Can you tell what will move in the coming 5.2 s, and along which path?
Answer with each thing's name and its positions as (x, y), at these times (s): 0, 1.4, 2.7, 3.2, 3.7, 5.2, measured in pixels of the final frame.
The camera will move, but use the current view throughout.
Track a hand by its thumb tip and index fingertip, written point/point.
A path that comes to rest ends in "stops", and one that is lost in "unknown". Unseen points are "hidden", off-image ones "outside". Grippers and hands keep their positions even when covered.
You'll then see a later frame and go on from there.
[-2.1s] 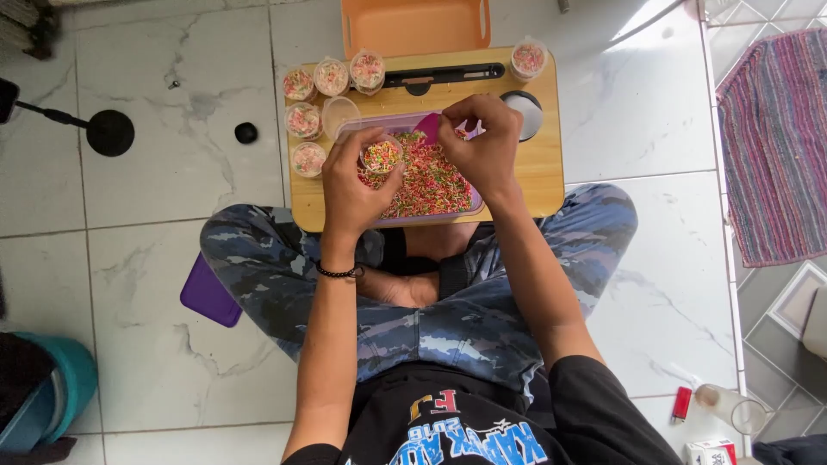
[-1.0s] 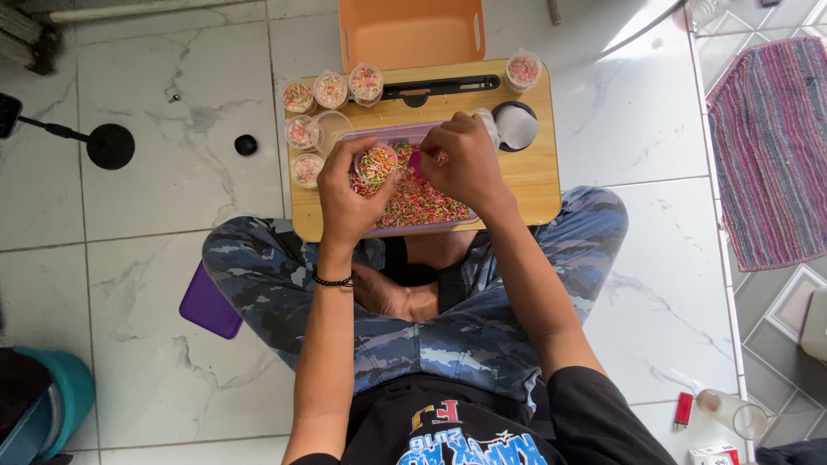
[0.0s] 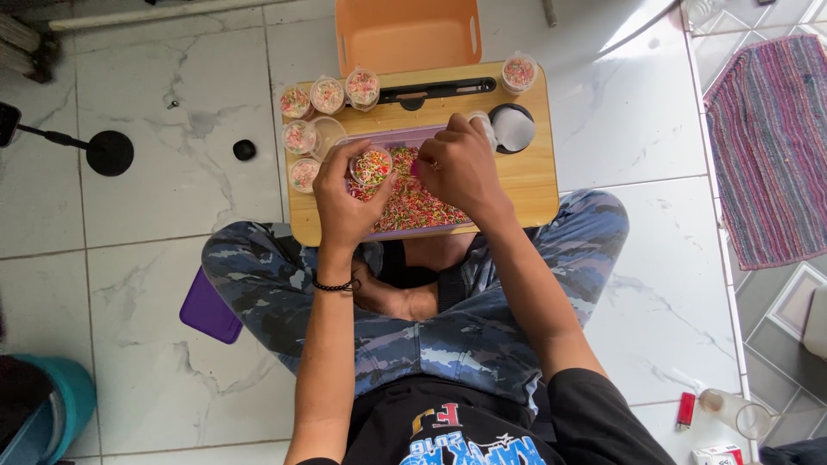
small clear lidded cup of sprinkles: (371, 165) (377, 166) (377, 165) (389, 171) (383, 166) (377, 164)
magenta plastic spoon: (416, 167) (415, 159) (419, 152) (421, 139) (419, 157) (418, 160)
left hand: (396, 174)/(370, 140) (400, 177)/(380, 140) (400, 175)/(379, 139) (406, 181)/(392, 142) (401, 180)/(384, 140) (401, 176)/(376, 136)
right hand: (421, 161)/(427, 164) (422, 149)/(426, 150) (431, 141)/(432, 141) (441, 127)/(439, 133) (429, 145)/(431, 147) (427, 147)/(431, 152)

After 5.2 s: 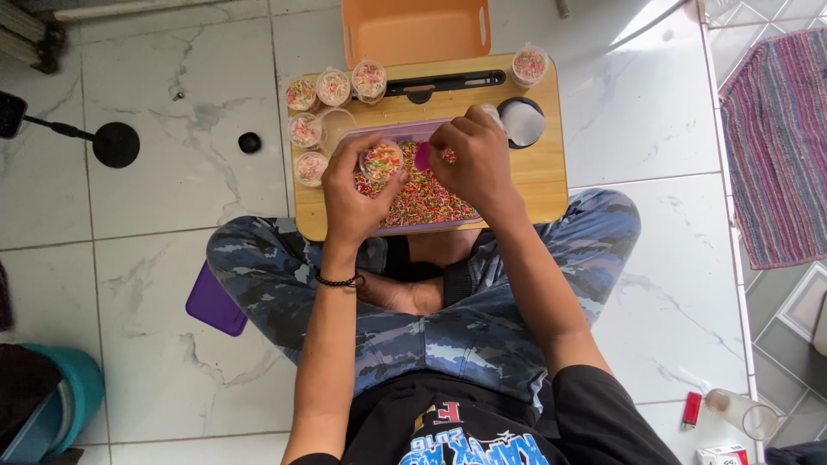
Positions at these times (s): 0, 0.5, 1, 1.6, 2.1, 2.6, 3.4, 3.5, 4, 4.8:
small clear lidded cup of sprinkles: (381, 160) (378, 160) (394, 168) (386, 164) (398, 174) (380, 163) stops
magenta plastic spoon: (423, 156) (417, 163) (421, 140) (419, 161) (417, 147) (455, 137) (436, 143) (434, 144) (424, 147) (424, 157)
left hand: (405, 172)/(380, 131) (402, 170)/(379, 133) (414, 186)/(401, 144) (407, 178)/(390, 137) (415, 191)/(402, 151) (400, 170)/(382, 141) (401, 169)/(384, 140) (402, 174)/(381, 135) (403, 172)/(384, 134) (403, 170)/(386, 141)
right hand: (432, 143)/(437, 148) (424, 155)/(430, 155) (438, 129)/(438, 134) (427, 154)/(431, 154) (433, 137)/(434, 144) (465, 123)/(471, 138) (439, 138)/(444, 150) (435, 164)/(438, 174) (433, 140)/(431, 144) (438, 145)/(433, 146)

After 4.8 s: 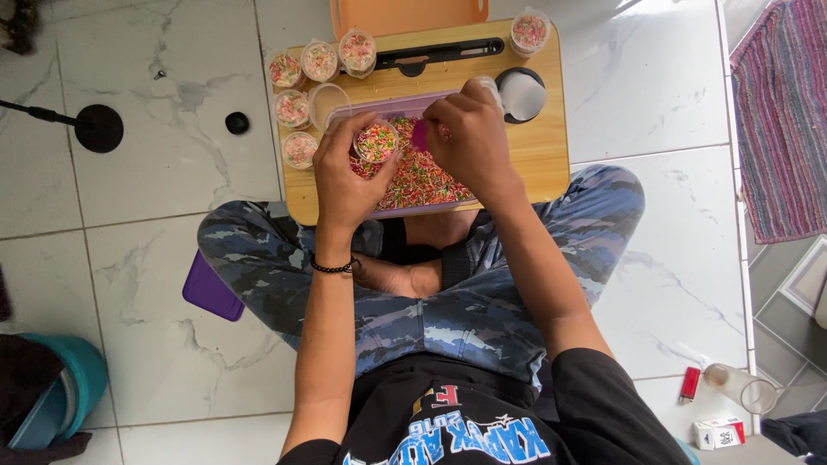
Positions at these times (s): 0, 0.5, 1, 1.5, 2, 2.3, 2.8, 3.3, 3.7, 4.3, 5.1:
small clear lidded cup of sprinkles: (375, 142) (375, 142) (373, 141) (369, 139) (389, 153) (386, 149) (369, 141) (372, 141) (372, 144) (397, 146) (401, 131)
magenta plastic spoon: (420, 134) (418, 133) (422, 112) (416, 145) (409, 127) (418, 129) (413, 138) (420, 119) (431, 156) stops
left hand: (397, 148)/(378, 117) (398, 149)/(378, 118) (397, 149)/(375, 116) (394, 150)/(369, 110) (411, 161)/(396, 129) (408, 160)/(391, 127) (396, 147)/(373, 117) (396, 147)/(377, 119) (396, 156)/(362, 108) (420, 154)/(364, 90) (413, 156)/(386, 110)
right hand: (434, 120)/(429, 122) (433, 116)/(429, 114) (439, 96)/(439, 104) (420, 135)/(421, 132) (424, 108)/(427, 119) (430, 108)/(431, 117) (430, 123)/(426, 124) (437, 100)/(438, 113) (418, 133)/(412, 106) (428, 148)/(407, 94) (425, 133)/(416, 137)

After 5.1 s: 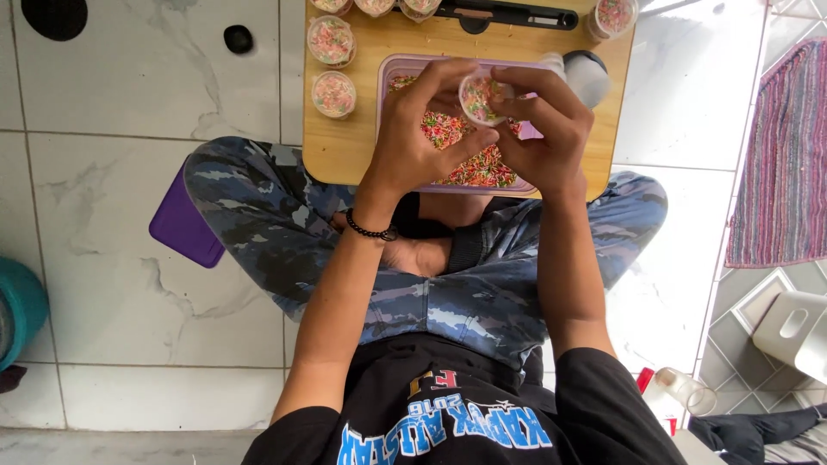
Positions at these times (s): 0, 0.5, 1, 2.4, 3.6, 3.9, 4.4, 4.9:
small clear lidded cup of sprinkles: (485, 99) (473, 109) (473, 113) (526, 100) (509, 96) (510, 106) (504, 133) hidden
left hand: (499, 133)/(480, 70) (483, 112)/(479, 74) (480, 110)/(474, 95) (515, 63)/(512, 99) (491, 70)/(493, 122) (506, 80)/(500, 119) (502, 59)/(489, 115) (521, 41)/(505, 89)
right hand: (504, 106)/(496, 108) (486, 120)/(485, 71) (483, 109)/(482, 99) (512, 129)/(534, 125) (496, 117)/(515, 135) (524, 76)/(518, 126) (509, 94)/(506, 143) (532, 82)/(521, 130)

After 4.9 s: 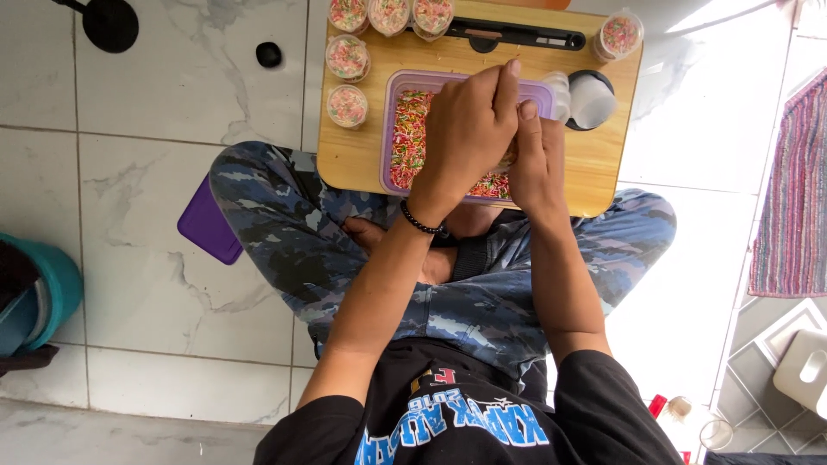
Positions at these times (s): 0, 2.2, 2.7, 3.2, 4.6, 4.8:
small clear lidded cup of sprinkles: hidden (517, 165) (509, 159) (522, 169) (500, 126) (509, 135)
right hand: (527, 104)/(518, 148) (532, 135)/(508, 156) (519, 127)/(494, 159) (536, 140)/(527, 142) (508, 94)/(511, 136) (524, 101)/(540, 143)

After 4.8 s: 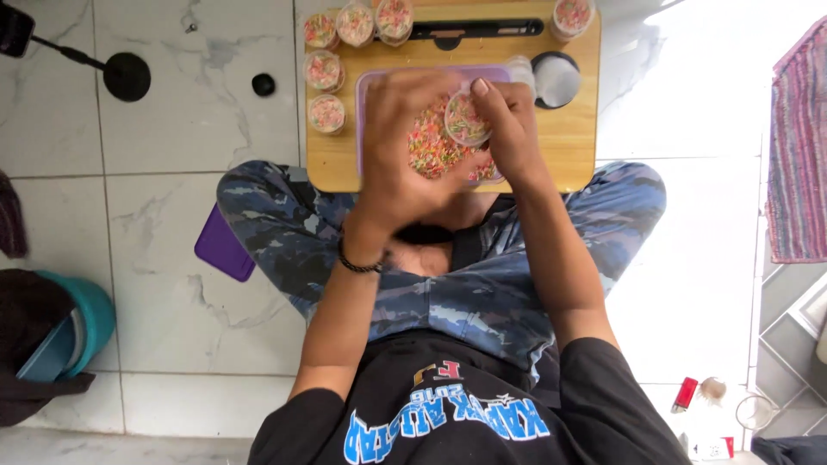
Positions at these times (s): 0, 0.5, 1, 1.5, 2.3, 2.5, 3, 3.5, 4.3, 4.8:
small clear lidded cup of sprinkles: (468, 118) (442, 110) (439, 102) (442, 99) (439, 106) (438, 107) (445, 103) (440, 108) (448, 2) (432, 18)
left hand: (488, 146)/(457, 84) (449, 140)/(440, 93) (440, 130)/(437, 79) (448, 128)/(447, 78) (451, 130)/(443, 99) (450, 131)/(441, 101) (444, 129)/(446, 90) (448, 131)/(443, 104) (429, 104)/(421, 76) (430, 105)/(426, 84)
right hand: (475, 83)/(500, 121) (453, 94)/(459, 78) (449, 124)/(444, 98) (438, 117)/(444, 97) (435, 130)/(440, 80) (436, 129)/(439, 83) (429, 131)/(443, 76) (429, 131)/(440, 79) (438, 29)/outside (429, 45)/outside

